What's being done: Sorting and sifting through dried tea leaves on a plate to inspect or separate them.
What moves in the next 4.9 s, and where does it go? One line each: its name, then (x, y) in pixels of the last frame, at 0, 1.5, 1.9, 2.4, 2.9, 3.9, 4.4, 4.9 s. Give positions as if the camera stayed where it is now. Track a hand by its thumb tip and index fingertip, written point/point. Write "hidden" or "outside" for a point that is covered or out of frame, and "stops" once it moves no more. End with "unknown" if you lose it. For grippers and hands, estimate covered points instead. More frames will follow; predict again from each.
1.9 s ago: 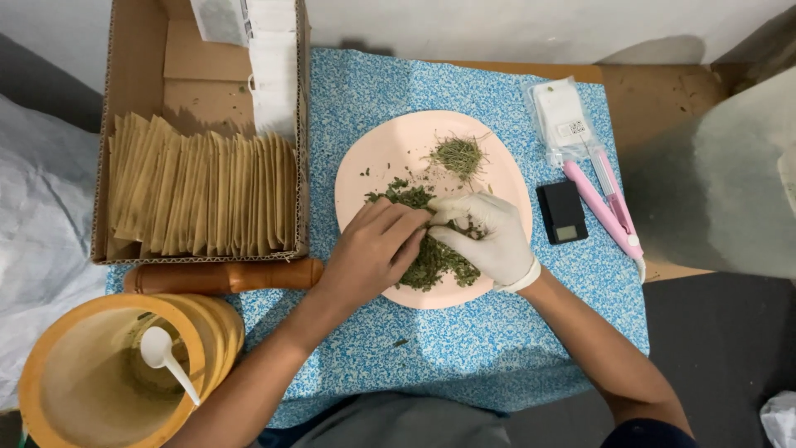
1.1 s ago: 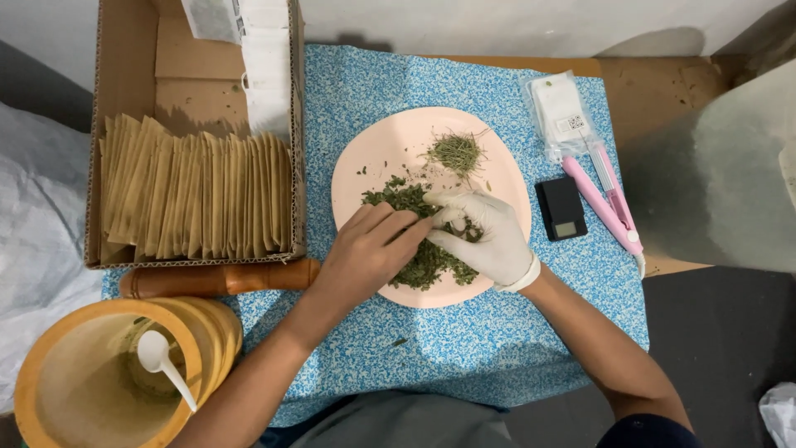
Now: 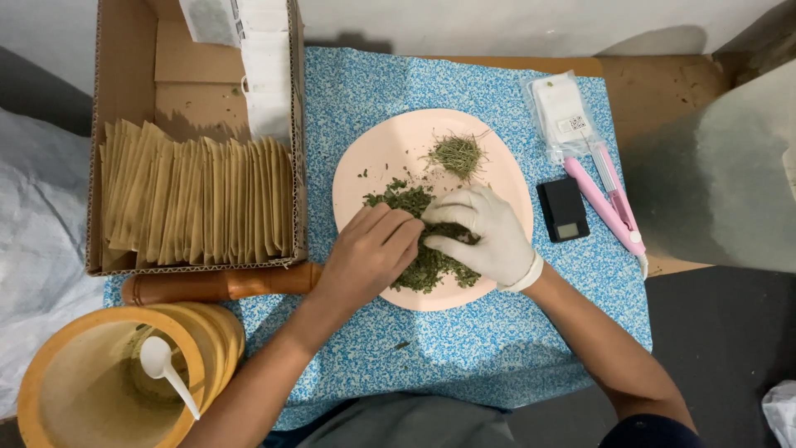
pile of dried green tea leaves: (424, 239) (423, 237) (420, 236) (421, 235) (421, 235) (434, 238) stops
left hand: (417, 229)/(419, 232) (412, 231)/(424, 225) (433, 254)/(434, 254) (431, 255)/(431, 258) (423, 243)/(421, 247) (406, 232)/(421, 223) (398, 220)/(410, 204) (390, 221)/(401, 202)
right hand: (421, 237)/(423, 218) (448, 258)/(448, 246) (454, 256)/(452, 250) (447, 267)/(452, 256) (432, 241)/(437, 235) (466, 188)/(458, 185) (461, 201)/(468, 200) (464, 174)/(457, 167)

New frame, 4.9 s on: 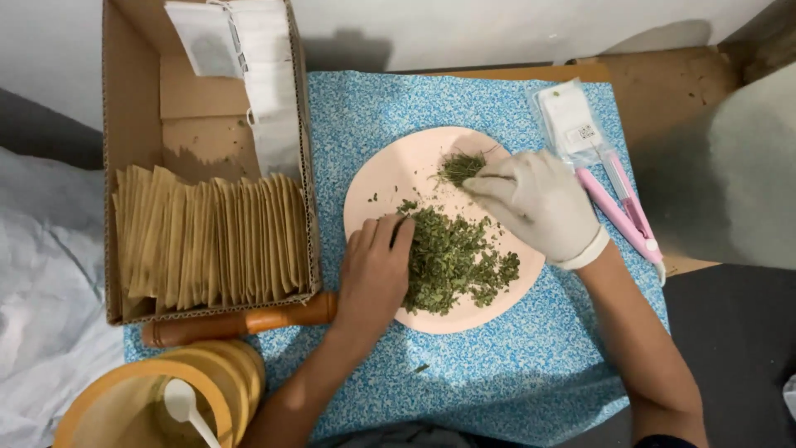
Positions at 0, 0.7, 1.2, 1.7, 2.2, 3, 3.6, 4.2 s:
pile of dried green tea leaves: (448, 258) (426, 258) (429, 259) (432, 257) (438, 259) (441, 261) (437, 260) (443, 256)
left hand: (401, 244)/(411, 225) (398, 241)/(414, 227) (400, 247)/(425, 230) (404, 256)/(433, 239) (415, 257)/(440, 239) (436, 258)/(446, 244) (451, 269)/(454, 254) (440, 263)/(446, 256)
right hand: (473, 194)/(466, 188) (417, 301)/(417, 273) (446, 256)/(430, 242) (449, 250)/(446, 242) (465, 237)/(465, 235) (456, 249)/(438, 231) (459, 254)/(432, 231) (482, 243)/(472, 237)

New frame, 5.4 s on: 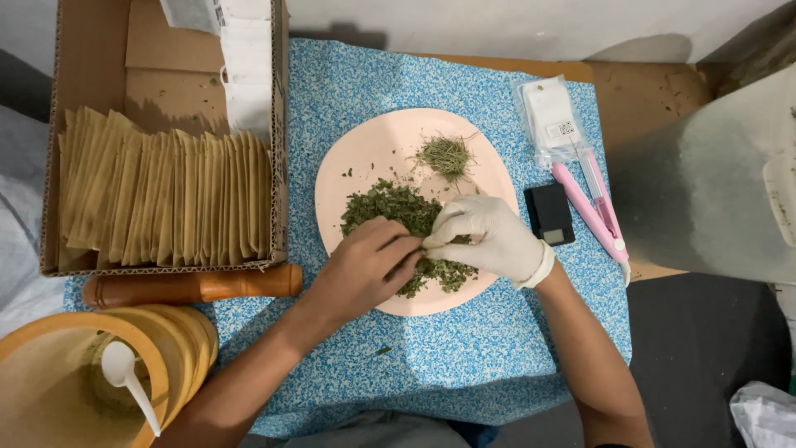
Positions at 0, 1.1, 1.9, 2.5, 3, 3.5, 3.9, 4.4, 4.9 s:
left hand: (424, 254)/(422, 249) (423, 248)/(422, 246) (415, 239)/(408, 242) (413, 236)/(408, 244) (400, 228)/(398, 233) (414, 243)/(412, 244) (412, 244)/(410, 245) (423, 262)/(435, 250) (416, 260)/(408, 260)
right hand: (425, 253)/(427, 253) (424, 247)/(425, 247) (414, 234)/(415, 229) (411, 229)/(416, 226) (434, 216)/(431, 235) (475, 157)/(469, 149) (482, 184)/(479, 180) (445, 265)/(447, 238) (443, 249)/(436, 237)

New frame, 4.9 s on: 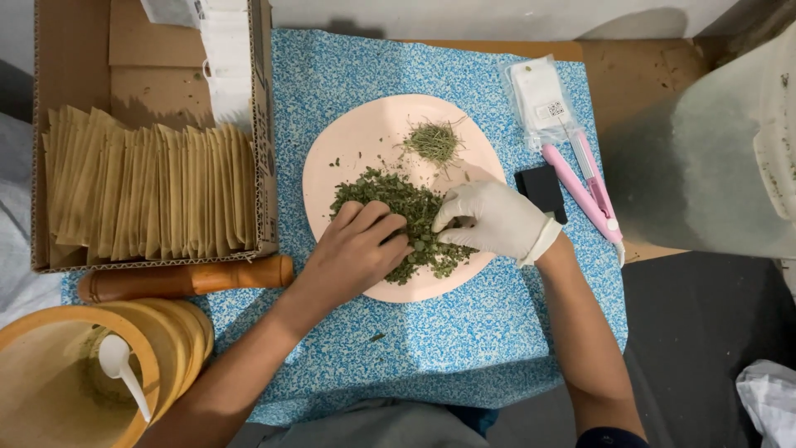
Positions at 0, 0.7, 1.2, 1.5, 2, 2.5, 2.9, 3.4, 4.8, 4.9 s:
left hand: (406, 246)/(398, 246) (405, 244)/(400, 244) (418, 248)/(418, 241) (407, 237)/(405, 233) (422, 260)/(410, 245) (426, 255)/(418, 248) (415, 246)/(411, 248) (409, 236)/(406, 238) (401, 227)/(407, 219) (405, 229)/(407, 226)
right hand: (433, 235)/(426, 223) (437, 237)/(429, 227) (423, 243)/(429, 237) (422, 210)/(415, 209) (444, 242)/(431, 228) (432, 250)/(433, 239) (428, 257)/(429, 244) (423, 221)/(423, 219) (424, 215)/(426, 211) (414, 225)/(418, 220)

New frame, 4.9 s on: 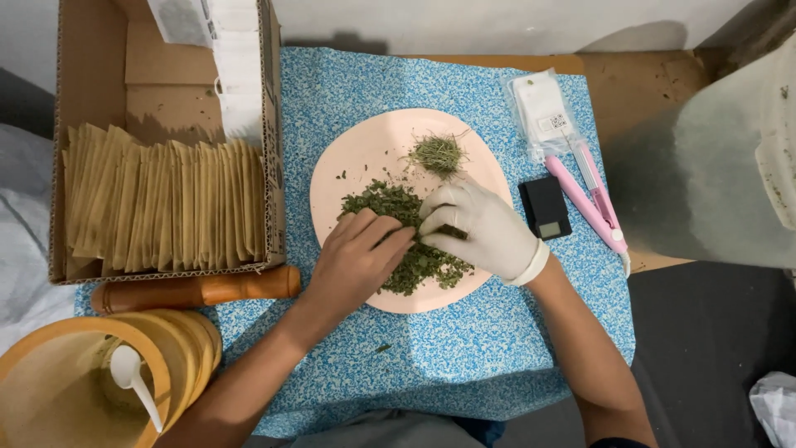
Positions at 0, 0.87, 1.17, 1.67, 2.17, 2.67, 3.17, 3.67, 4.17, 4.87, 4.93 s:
left hand: (410, 240)/(412, 238) (414, 243)/(406, 247) (415, 243)/(406, 245) (403, 234)/(401, 230) (399, 230)/(397, 224) (397, 228)/(396, 223) (398, 228)/(403, 223) (402, 231)/(403, 231) stops
right hand: (419, 237)/(423, 231) (412, 244)/(417, 230) (414, 241)/(416, 237) (439, 191)/(445, 185) (455, 147)/(463, 137) (429, 213)/(430, 208) (419, 220)/(423, 210) (409, 232)/(411, 221) (413, 226)/(412, 216) (405, 232)/(406, 221) (404, 230)/(405, 221)

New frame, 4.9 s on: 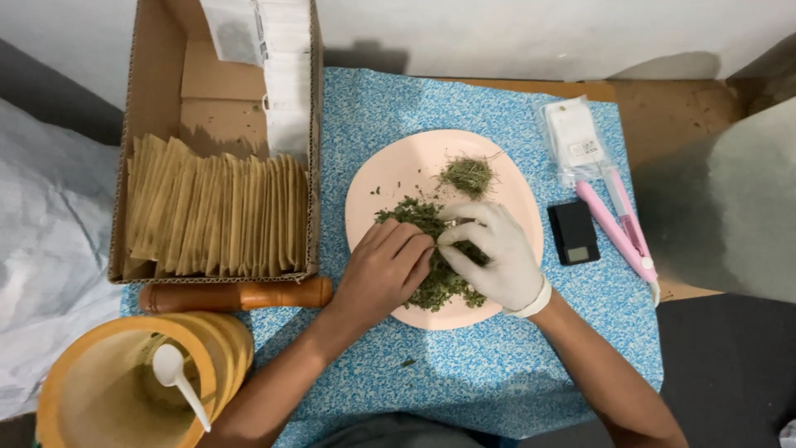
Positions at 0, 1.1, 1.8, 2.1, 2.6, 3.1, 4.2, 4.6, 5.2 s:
pile of dried green tea leaves: (432, 254) (444, 256) (442, 256) (435, 257) (429, 257) (418, 257) (432, 259) (433, 261) (449, 258)
left hand: (429, 248)/(432, 249) (432, 255)/(424, 265) (419, 253)/(425, 248) (393, 232)/(404, 226) (368, 232)/(384, 216) (367, 236)/(382, 223) (424, 250)/(425, 231) (421, 245)/(425, 230) (439, 265)/(439, 241)
right hand: (435, 248)/(436, 240) (487, 173)/(489, 168) (463, 223)/(463, 220) (459, 231)/(458, 227) (446, 232)/(442, 222) (424, 250)/(420, 238) (429, 246)/(426, 238) (433, 241)/(436, 243) (489, 183)/(486, 176)

